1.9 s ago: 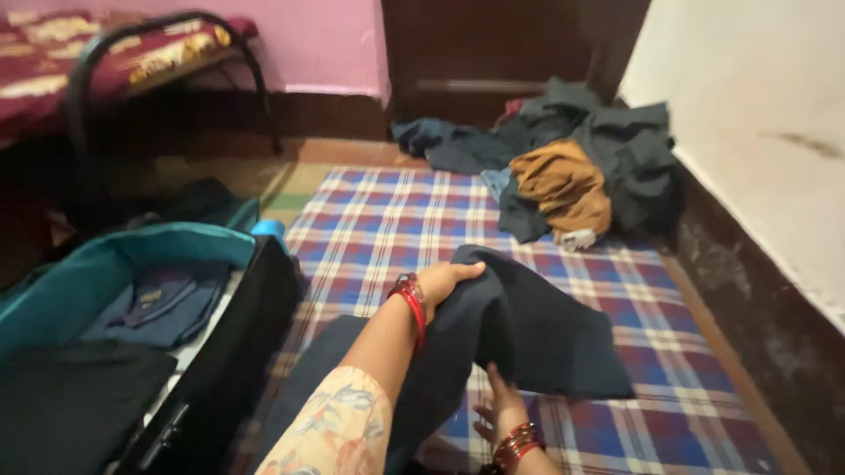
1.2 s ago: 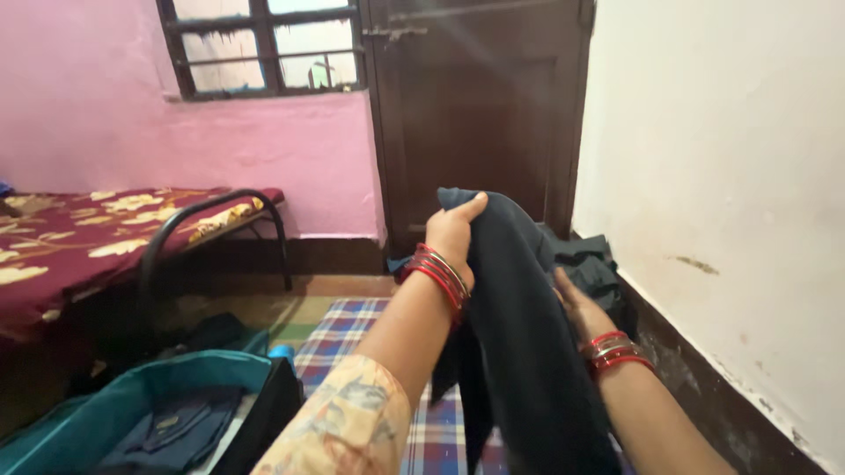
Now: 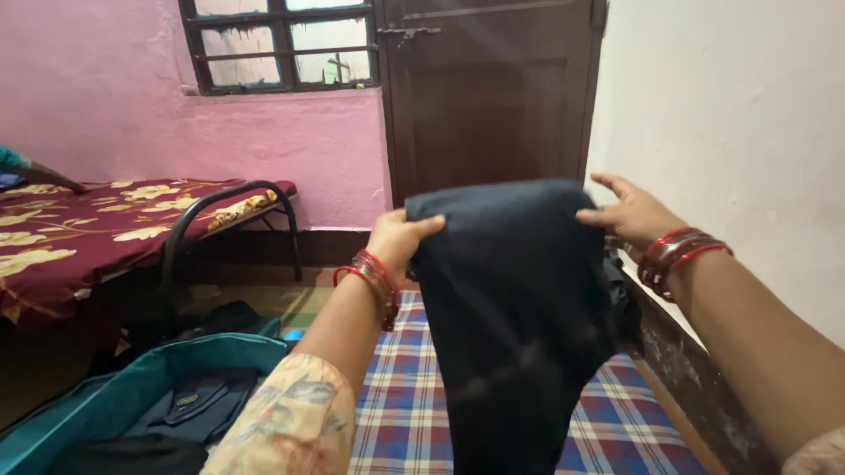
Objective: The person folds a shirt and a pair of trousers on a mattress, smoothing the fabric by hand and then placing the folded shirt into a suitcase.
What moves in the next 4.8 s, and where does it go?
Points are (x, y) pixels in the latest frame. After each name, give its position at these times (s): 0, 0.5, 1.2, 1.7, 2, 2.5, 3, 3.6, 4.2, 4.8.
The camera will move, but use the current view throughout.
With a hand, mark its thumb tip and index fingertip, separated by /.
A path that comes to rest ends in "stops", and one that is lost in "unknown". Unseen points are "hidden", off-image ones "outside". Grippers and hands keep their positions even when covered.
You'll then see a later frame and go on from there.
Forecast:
dark navy trousers: (515, 317) (527, 361) (517, 337) (518, 341) (532, 344) (558, 340) (554, 326) (518, 342) (498, 412) (483, 439)
left hand: (439, 206)/(447, 207) (441, 216)/(426, 233) (434, 198)/(401, 194) (443, 226)/(438, 195) (466, 217)/(459, 205) (501, 329)/(486, 295) (449, 438)/(444, 416) (377, 357)/(373, 338) (367, 403)/(373, 375) (399, 474)/(399, 470)
right hand: (587, 205)/(597, 166) (575, 225)/(563, 226) (584, 210)/(577, 194) (577, 225)/(569, 205) (579, 227)/(592, 215) (530, 225)/(526, 216) (548, 202)/(545, 196) (652, 230)/(659, 228) (636, 365)/(635, 352) (637, 473)/(621, 462)

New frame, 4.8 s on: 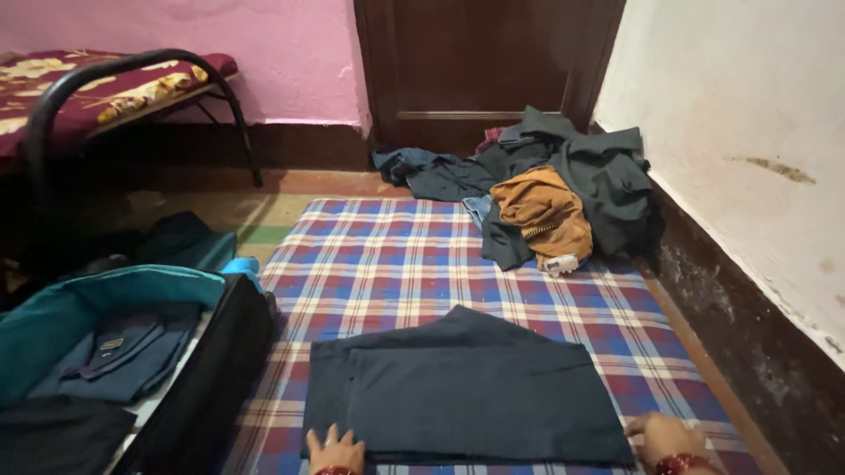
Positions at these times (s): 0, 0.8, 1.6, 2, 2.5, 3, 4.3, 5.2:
dark navy trousers: (465, 396) (441, 372) stops
left hand: (363, 441)/(364, 433) (405, 389)/(382, 359) (367, 412)/(337, 384) (348, 371)/(338, 368) (346, 369)/(332, 364) (337, 352)/(331, 355) (374, 362)/(373, 357) (417, 374)/(396, 344)
right hand: (649, 444)/(629, 428) (457, 393)/(463, 362) (417, 417)/(424, 382) (399, 362)/(410, 332) (373, 407)/(375, 371) (340, 360)/(339, 329) (385, 418)/(383, 380) (421, 396)/(425, 363)

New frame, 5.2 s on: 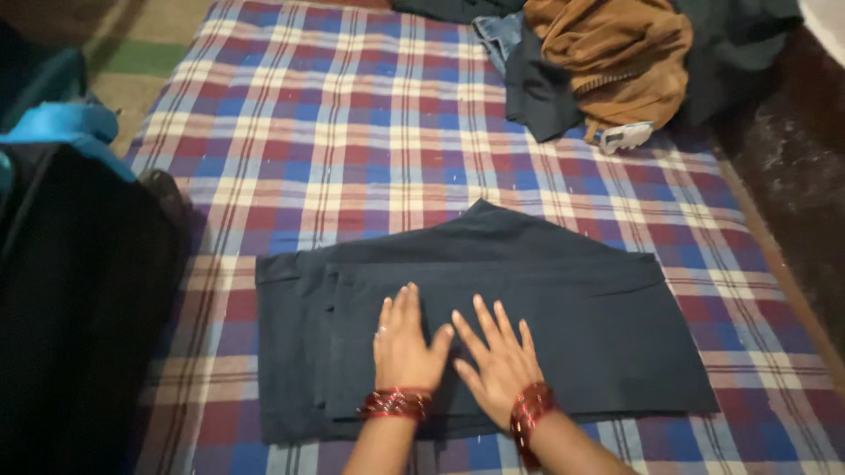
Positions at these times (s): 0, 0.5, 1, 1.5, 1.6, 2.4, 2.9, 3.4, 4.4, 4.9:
left hand: (447, 329)/(409, 283) (450, 295)/(420, 249) (457, 316)/(423, 266) (521, 287)/(500, 243) (524, 278)/(501, 233) (579, 352)/(559, 291) (594, 317)/(581, 264) (647, 285)/(645, 268) (460, 335)/(437, 279) (452, 305)/(420, 258)
right hand: (456, 363)/(458, 312) (453, 263)/(460, 223) (493, 341)/(503, 293) (538, 286)/(549, 249) (542, 270)/(555, 234) (611, 332)/(634, 291) (604, 294)/(640, 260) (670, 324)/(697, 309) (633, 331)/(656, 289) (590, 265)/(648, 243)

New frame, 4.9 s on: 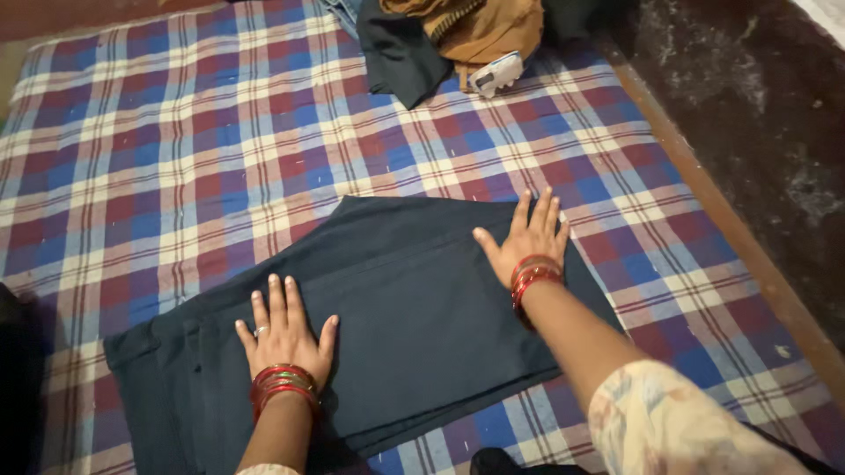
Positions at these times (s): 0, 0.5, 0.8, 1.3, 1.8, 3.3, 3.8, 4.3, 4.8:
left hand: (333, 317)/(284, 278) (293, 394)/(239, 353) (286, 399)/(233, 357) (282, 396)/(229, 354) (276, 399)/(232, 355) (271, 399)/(230, 354) (308, 371)/(267, 329) (318, 292)/(277, 253) (269, 380)/(212, 342)
right hand: (476, 233)/(533, 192) (493, 300)/(525, 252) (439, 283)/(490, 236) (366, 318)/(397, 266) (322, 357)/(313, 298) (389, 259)/(414, 209) (368, 342)/(378, 284) (361, 341)/(365, 282) (358, 345)/(364, 285)

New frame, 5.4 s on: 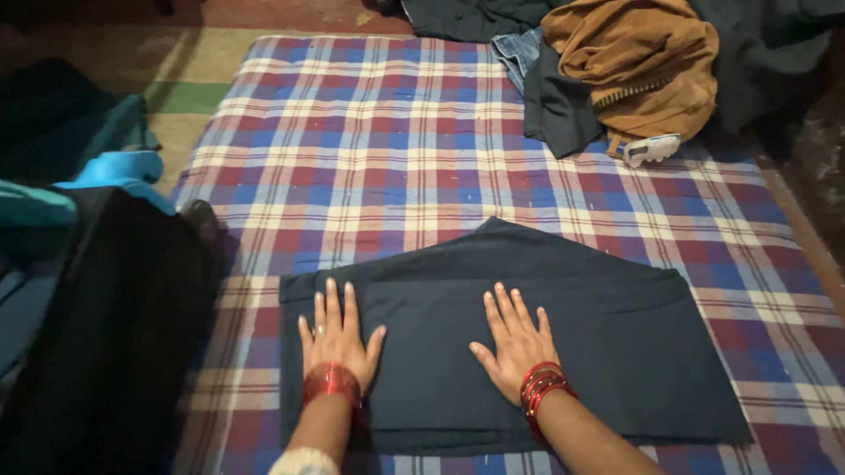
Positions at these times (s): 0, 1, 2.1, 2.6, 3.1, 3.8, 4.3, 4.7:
left hand: (380, 327)/(341, 283) (354, 312)/(309, 276) (436, 364)/(393, 325) (466, 386)/(430, 333) (439, 351)/(396, 310) (441, 349)/(397, 310) stops
right hand: (473, 344)/(490, 293) (472, 343)/(487, 294) (577, 347)/(616, 304) (498, 416)/(512, 356) (616, 348)/(666, 316) (581, 317)/(612, 272) (501, 371)/(523, 320) (462, 326)/(481, 272)

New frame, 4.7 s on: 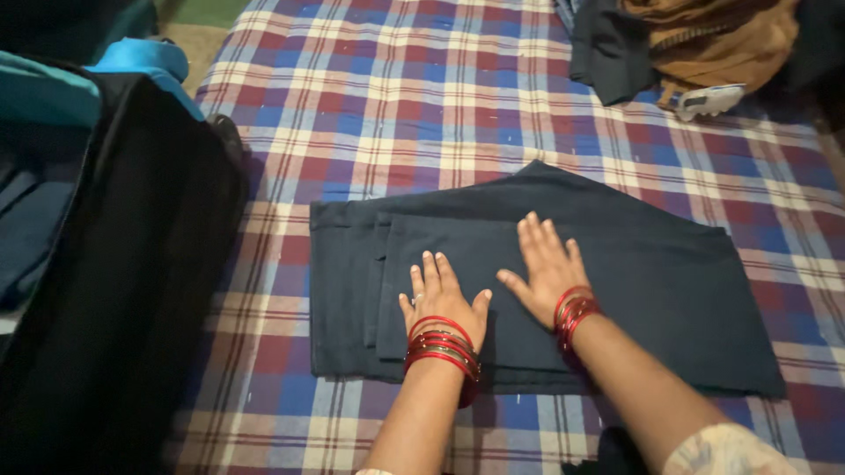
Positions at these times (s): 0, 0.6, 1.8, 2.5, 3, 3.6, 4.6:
dark navy trousers: (535, 284) (535, 284) (535, 284) (535, 284) (535, 284) (535, 284) (509, 254)
left hand: (487, 294)/(433, 254) (480, 286)/(425, 248) (473, 265)/(401, 231) (470, 284)/(424, 236) (554, 281)/(529, 224) (537, 223)/(506, 173) (768, 187)/(642, 190)
right hand: (500, 274)/(523, 220) (475, 318)/(472, 267) (377, 296)/(374, 236) (585, 284)/(613, 235) (566, 299)/(572, 251) (677, 251)/(714, 215) (634, 255)/(654, 220)

